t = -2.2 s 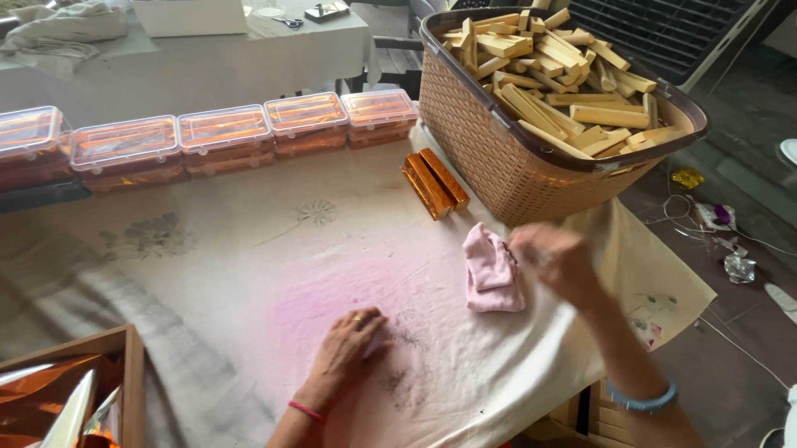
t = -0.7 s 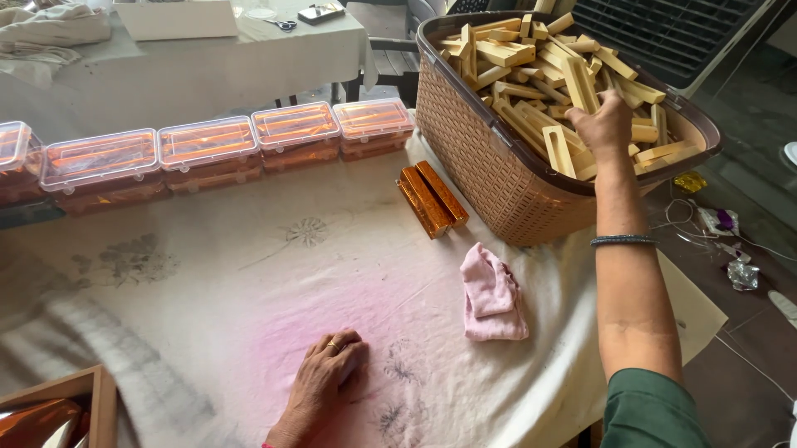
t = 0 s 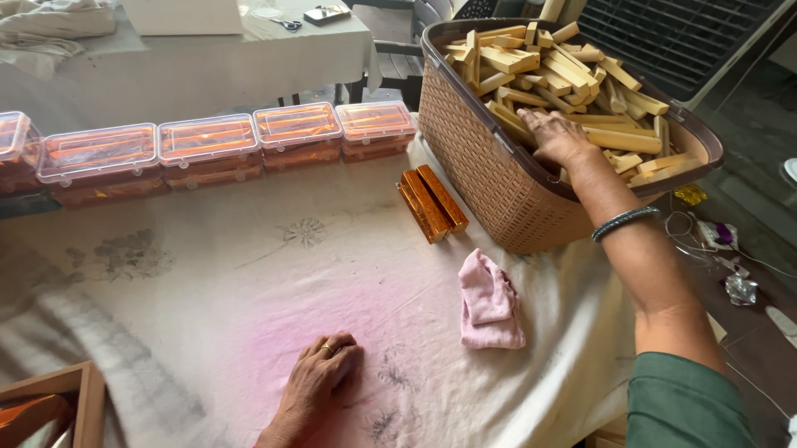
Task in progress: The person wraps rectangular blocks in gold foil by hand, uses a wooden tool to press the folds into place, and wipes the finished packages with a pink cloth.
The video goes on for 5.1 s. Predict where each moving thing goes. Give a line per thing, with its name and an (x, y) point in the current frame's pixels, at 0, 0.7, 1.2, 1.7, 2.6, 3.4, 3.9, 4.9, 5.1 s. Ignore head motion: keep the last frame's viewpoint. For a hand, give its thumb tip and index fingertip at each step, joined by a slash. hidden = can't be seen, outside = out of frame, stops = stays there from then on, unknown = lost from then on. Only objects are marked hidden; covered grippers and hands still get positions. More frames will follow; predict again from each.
pink cloth: (491, 302) (491, 302) (491, 302) (491, 302) (491, 302) (491, 302) (438, 286) (338, 301) (330, 319)
slotted yellow wooden block: hidden hidden hidden (574, 93) (440, 175) (351, 314) (351, 314) (311, 325) (307, 332)
slotted yellow wooden block: (589, 78) (613, 72) (542, 117) (608, 103) (452, 191) (398, 305) stops
left hand: (356, 370)/(361, 354) (356, 370)/(361, 354) (355, 369)/(361, 351) (354, 369)/(360, 351) (349, 361)/(357, 344) (343, 357)/(329, 315) (344, 355)/(332, 315) (289, 317)/(321, 319) (282, 318)/(316, 322)
right hand: (532, 142)/(522, 107) (599, 85)/(609, 79) (550, 138)/(544, 124) (596, 76)/(597, 71) (449, 189)/(455, 167) (424, 271)/(440, 240) (433, 286)/(427, 274) (343, 304)/(331, 288) (329, 326)/(315, 318)

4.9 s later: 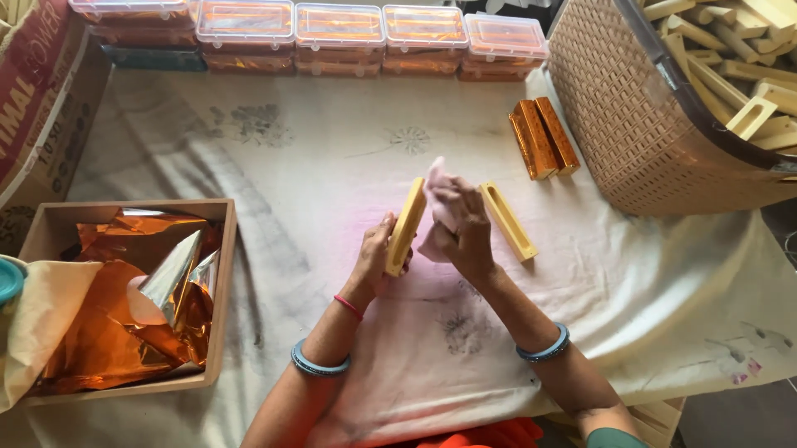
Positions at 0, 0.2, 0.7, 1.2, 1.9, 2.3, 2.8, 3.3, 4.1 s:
pink cloth: (438, 209) (428, 224) (445, 203) (409, 255) (424, 206) (433, 244) (426, 262) (415, 267) (395, 234)
slotted yellow wooden block: (405, 227) (401, 231) (409, 225) (391, 213) (407, 223) (405, 221) (409, 224) (374, 206) (389, 219)
left hand: (389, 214)/(413, 226) (383, 212)/(409, 227) (397, 218)/(407, 236) (374, 210)/(392, 210) (381, 216)/(417, 231) (374, 212)/(409, 215) (392, 217)/(414, 231) (372, 204)/(384, 201) (358, 212)/(402, 210)
right hand: (442, 214)/(437, 194) (424, 230)/(415, 218) (432, 213)/(427, 215) (415, 258)/(409, 251) (417, 230)/(413, 208) (425, 229)/(430, 215) (416, 238)/(417, 204) (413, 251)/(404, 240) (387, 268)/(379, 233)

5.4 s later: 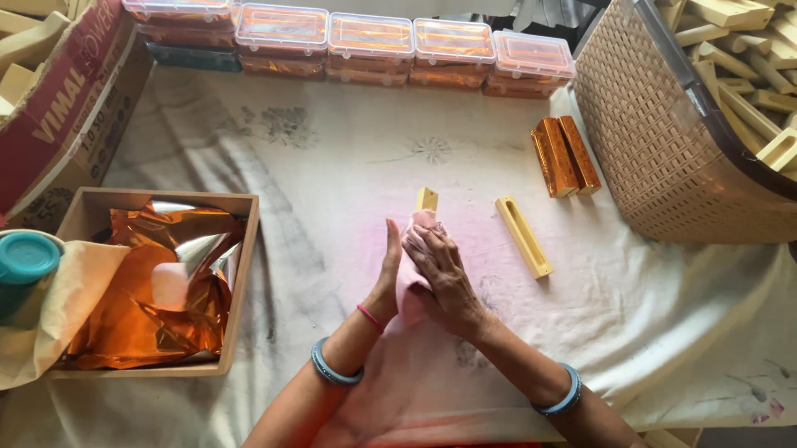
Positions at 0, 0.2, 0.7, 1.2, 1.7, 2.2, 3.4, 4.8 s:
pink cloth: (416, 261) (455, 231) (437, 245) (449, 250) (415, 280) (467, 250) (424, 278) (435, 273)
slotted yellow wooden block: (421, 234) (436, 262) (439, 243) (440, 249) (401, 226) (435, 272) (435, 235) (415, 226)
left hand: (385, 220)/(433, 219) (410, 235)/(451, 234) (407, 238)/(439, 237) (430, 238)/(450, 245) (392, 218)/(407, 227) (429, 238)/(455, 250) (420, 229)/(436, 233) (424, 228)/(411, 202)
right hand: (419, 272)/(416, 236) (448, 234)/(457, 202) (422, 265)/(429, 223) (457, 237)/(457, 218) (420, 278)/(417, 252) (470, 227)/(467, 220) (434, 268)/(431, 252) (424, 268)/(429, 239)

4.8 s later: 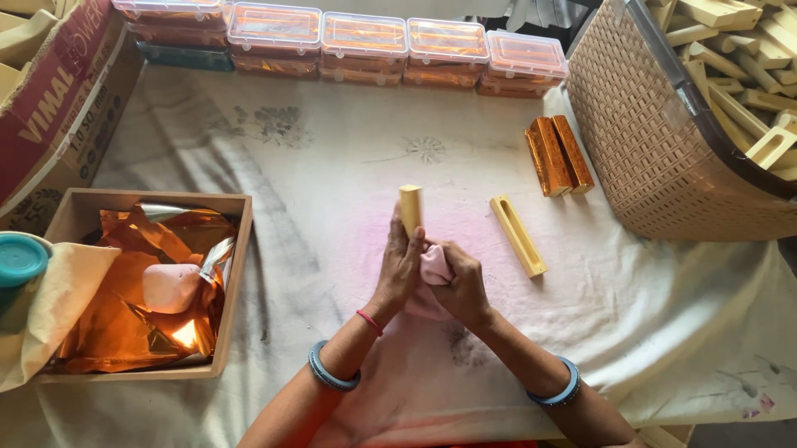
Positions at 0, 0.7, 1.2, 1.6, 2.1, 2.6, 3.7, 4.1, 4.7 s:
pink cloth: (432, 274) (455, 257) (425, 282) (452, 251) (459, 247) (423, 286) (434, 271) (416, 288) (426, 282)
slotted yellow wooden block: (412, 227) (437, 250) (413, 239) (440, 260) (435, 257) (409, 239) (420, 258) (398, 244) (418, 263)
left hand: (421, 229)/(408, 204) (435, 240)/(448, 237) (400, 221)/(415, 210) (430, 243)/(453, 235) (434, 239)/(452, 239) (401, 220)/(409, 202) (420, 233)/(442, 236) (400, 219)/(409, 227) (416, 229)/(432, 223)
right hand: (421, 269)/(425, 239) (451, 238)/(465, 210) (416, 282)/(433, 236) (438, 247)/(469, 206) (455, 234)/(466, 212) (415, 286)/(414, 252) (425, 257)/(438, 234) (405, 288)/(412, 241) (416, 271)/(431, 228)

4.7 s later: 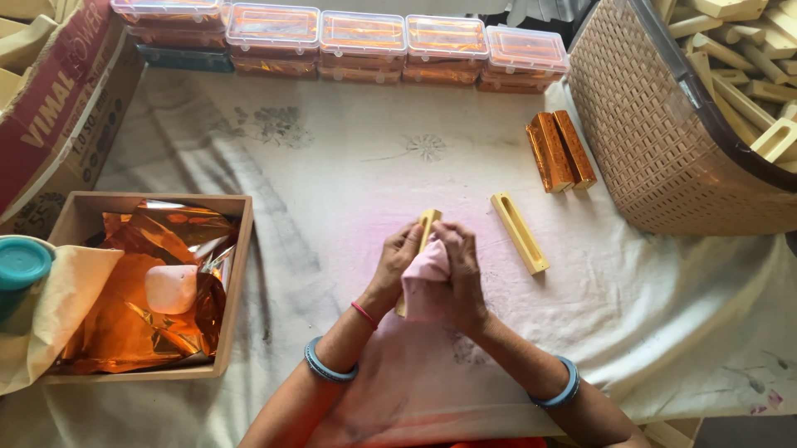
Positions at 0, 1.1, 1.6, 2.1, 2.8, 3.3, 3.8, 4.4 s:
pink cloth: (426, 279) (499, 224) (455, 254) (453, 248) (495, 249) (474, 255) (475, 237) (477, 240)
slotted yellow wooden block: (418, 260) (354, 223) (344, 232) stops
slotted yellow wooden block: (518, 233) hidden (427, 234) (426, 250) (455, 253) (446, 254) (442, 234) (440, 234)
left hand: (416, 226)/(432, 220) (349, 210)/(316, 181) (437, 251)/(420, 203) (442, 261)/(438, 240) (451, 268)/(445, 246) (446, 266)/(439, 243) (430, 233)/(433, 230) (437, 245)/(435, 245)
right hand: (416, 268)/(430, 225) (478, 220)/(496, 211) (448, 254)/(447, 225) (443, 246)/(447, 222) (485, 240)/(489, 224) (462, 244)/(467, 225) (465, 231)/(474, 233) (476, 228)/(477, 210)

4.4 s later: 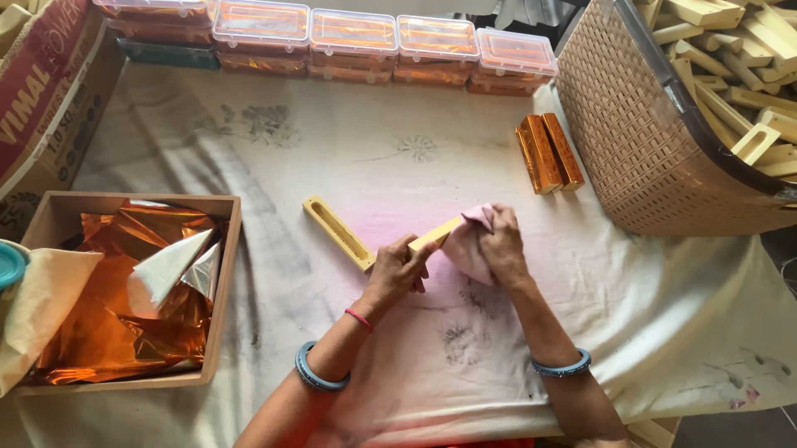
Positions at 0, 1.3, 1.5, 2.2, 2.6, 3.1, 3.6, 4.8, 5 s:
pink cloth: (471, 241) (425, 256) (432, 254) (483, 244) (477, 256) (461, 256) (443, 271) (425, 293) (423, 296)
slotted yellow wooden block: (435, 235) (442, 216) (435, 216) (457, 247) (447, 252) (437, 249) (431, 244) (388, 224) (401, 225)
left hand: (432, 246)/(429, 246) (415, 234)/(428, 256) (417, 232)/(432, 255) (452, 258)/(456, 248) (436, 249)/(447, 265) (429, 243)/(443, 243) (421, 239)/(436, 244) (379, 217)/(384, 199) (389, 222)/(405, 214)
right hand: (470, 229)/(470, 211) (410, 260)/(449, 209) (413, 266)/(436, 215) (478, 216)/(477, 216) (483, 220)/(465, 225) (461, 223)/(470, 222) (432, 253)/(446, 231) (410, 278)/(407, 255) (415, 280)/(409, 260)

